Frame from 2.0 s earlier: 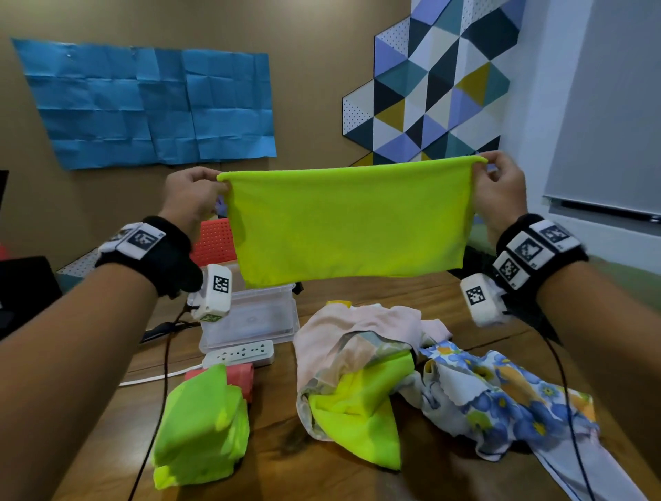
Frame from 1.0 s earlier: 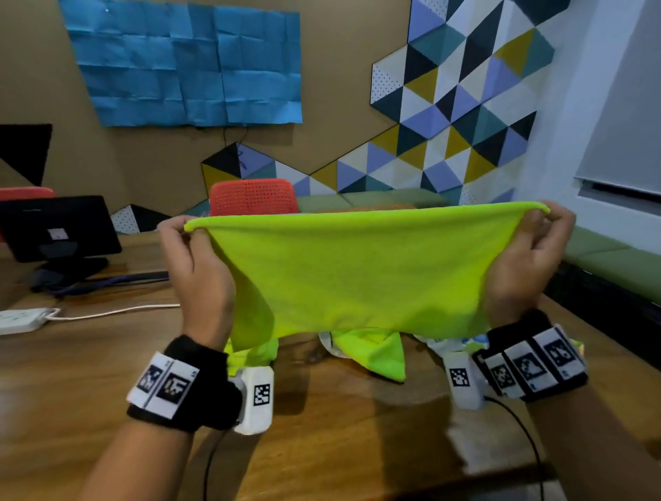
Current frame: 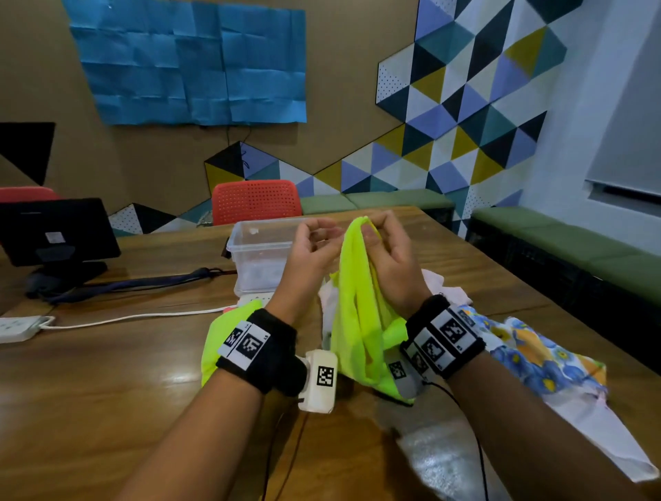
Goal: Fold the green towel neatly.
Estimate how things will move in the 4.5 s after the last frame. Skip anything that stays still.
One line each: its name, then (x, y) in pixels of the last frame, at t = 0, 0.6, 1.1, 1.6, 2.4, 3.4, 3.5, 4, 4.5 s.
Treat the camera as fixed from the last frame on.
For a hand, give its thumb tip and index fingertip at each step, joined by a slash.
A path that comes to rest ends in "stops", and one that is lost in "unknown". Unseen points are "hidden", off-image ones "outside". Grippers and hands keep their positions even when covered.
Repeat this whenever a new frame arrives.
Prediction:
neon green towel: (364, 305) (348, 311) (325, 443) (325, 441) (324, 480) (318, 492) (317, 489) (354, 461) (368, 458)
left hand: (345, 235)/(337, 229) (308, 292)/(301, 272) (275, 401)/(278, 375) (269, 411)/(276, 381) outside (279, 482)/(281, 455) (279, 480)/(285, 439) (336, 477)/(329, 441) outside/(355, 459)
right hand: (363, 223)/(357, 229) (388, 234)/(392, 247) (360, 383)/(355, 361) (372, 385)/(367, 365) outside/(369, 488) outside/(373, 492) outside/(373, 484) outside/(344, 483) outside/(366, 468)

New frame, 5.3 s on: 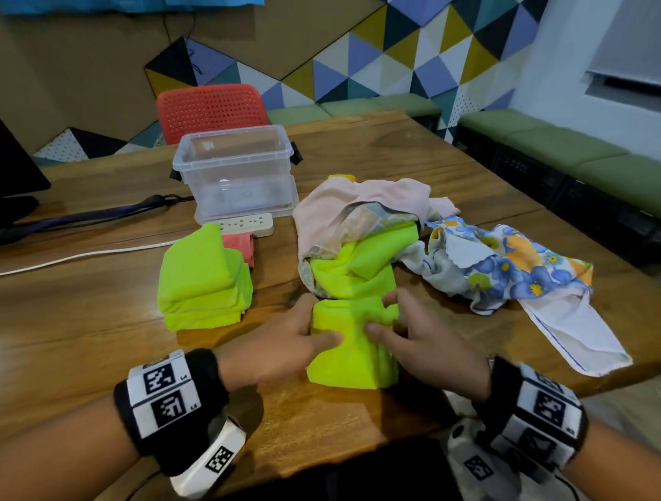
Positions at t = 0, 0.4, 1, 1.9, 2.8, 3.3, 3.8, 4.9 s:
neon green towel: (353, 346) (354, 341) (296, 369) (204, 357) (199, 359) (199, 356) (207, 363) (204, 370)
left hand: (343, 331)/(337, 314) (347, 317)/(328, 312) (303, 339)/(283, 317) (187, 410)/(191, 348) (191, 347)/(196, 328) (194, 327)/(186, 314) (217, 343)/(224, 319) (232, 318)/(219, 303)
right hand: (365, 327)/(376, 309) (367, 325)/(364, 301) (322, 378)/(306, 339) (211, 347)/(214, 323) (220, 338)/(215, 321) (311, 283)/(313, 277) (354, 264)/(357, 259) (359, 275)/(361, 263)

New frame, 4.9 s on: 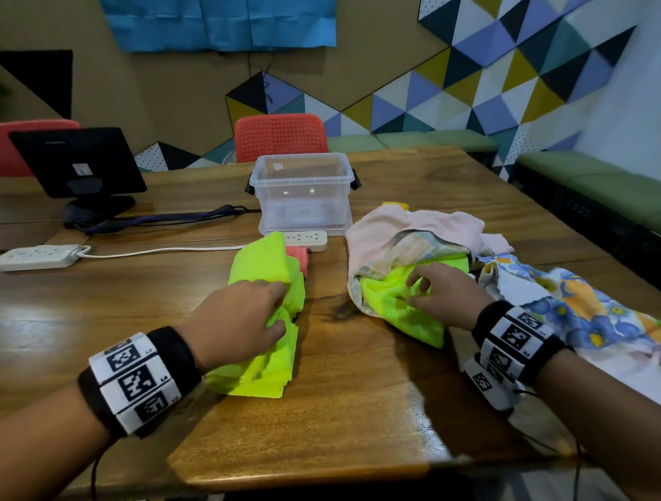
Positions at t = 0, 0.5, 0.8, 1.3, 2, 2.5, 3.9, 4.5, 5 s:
left hand: (289, 319)/(279, 304) (289, 294)/(275, 292) (278, 287)/(262, 288) (252, 310)/(277, 309) (270, 344)/(238, 337) (274, 345)/(264, 345) (261, 343)/(234, 335) (285, 383)/(261, 335) (272, 278)/(278, 264)
right hand: (406, 298)/(409, 287) (408, 298)/(411, 287) (405, 297)/(408, 287) (391, 298)/(395, 291) (259, 338)/(296, 338) (280, 346)/(288, 318) (270, 324)/(299, 327) (277, 359)/(285, 321) (276, 357)/(285, 322)

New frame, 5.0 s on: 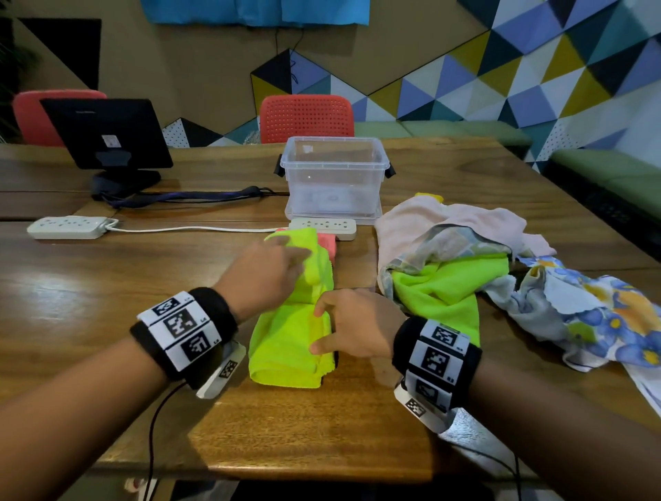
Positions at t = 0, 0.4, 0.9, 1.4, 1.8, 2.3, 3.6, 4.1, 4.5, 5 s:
neon green towel: (289, 346) (299, 354) (316, 368) (418, 230) stops
neon green towel: (444, 289) (444, 289) (444, 289) (444, 289) (464, 302) (489, 260) (550, 136) (494, 109) (460, 113) (499, 120)
left hand: (304, 265)/(310, 251) (312, 278)/(313, 256) (316, 262)/(312, 248) (336, 240)/(339, 234) (436, 293)/(434, 282) (503, 196)/(475, 204) (487, 58)/(483, 46) outside outside (398, 50)/(415, 18)
right hand: (306, 348)/(314, 311) (306, 353)/(312, 311) (307, 346)/(314, 309) (357, 301)/(359, 291) (459, 278)/(479, 287) (494, 187)/(512, 196) (566, 82)/(589, 94) (512, 131)/(510, 124) (617, 73)/(614, 77) (623, 101)/(605, 68)

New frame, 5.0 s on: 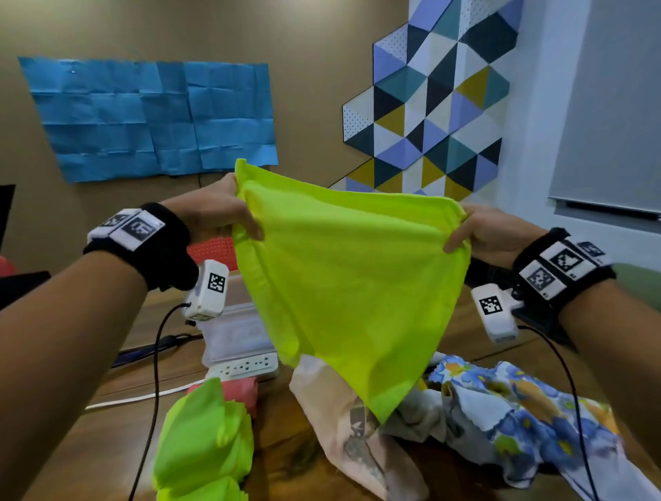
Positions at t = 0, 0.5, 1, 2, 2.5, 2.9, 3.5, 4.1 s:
neon green towel: (351, 277) (358, 303) (348, 331) (336, 313) (349, 281) (354, 281) (352, 245) (339, 248)
left hand: (266, 229)/(277, 204) (279, 265)/(284, 260) (254, 272)/(252, 272) (227, 265)/(224, 255) (229, 248)/(227, 240) (231, 238)/(231, 229) (233, 191)/(235, 198) (221, 195)/(220, 206)
right hand: (440, 240)/(423, 217) (434, 277)/(416, 265) (442, 268)/(434, 262) (439, 262)/(436, 253) (452, 225)/(450, 220) (464, 222)/(459, 219) (459, 182)/(449, 187) (450, 191)/(450, 203)

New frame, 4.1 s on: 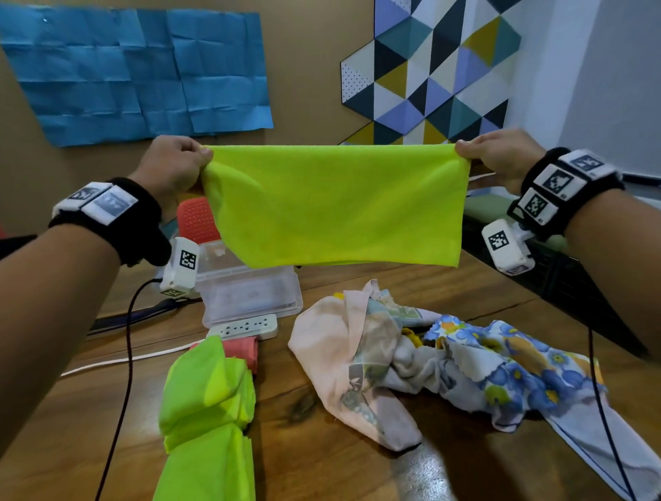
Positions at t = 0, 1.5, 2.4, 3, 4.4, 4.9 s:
neon green towel: (337, 205) (352, 335) (377, 375) (354, 462) (361, 456) (363, 479)
left hand: (212, 149)/(211, 161) (329, 237)/(330, 227) (335, 435)/(318, 424) (299, 444)/(281, 379) outside outside
right hand: (454, 145)/(454, 158) (352, 242)/(347, 220) (399, 266)/(404, 276) (363, 400)/(382, 346) (395, 414)/(392, 374) (395, 435)/(391, 393)

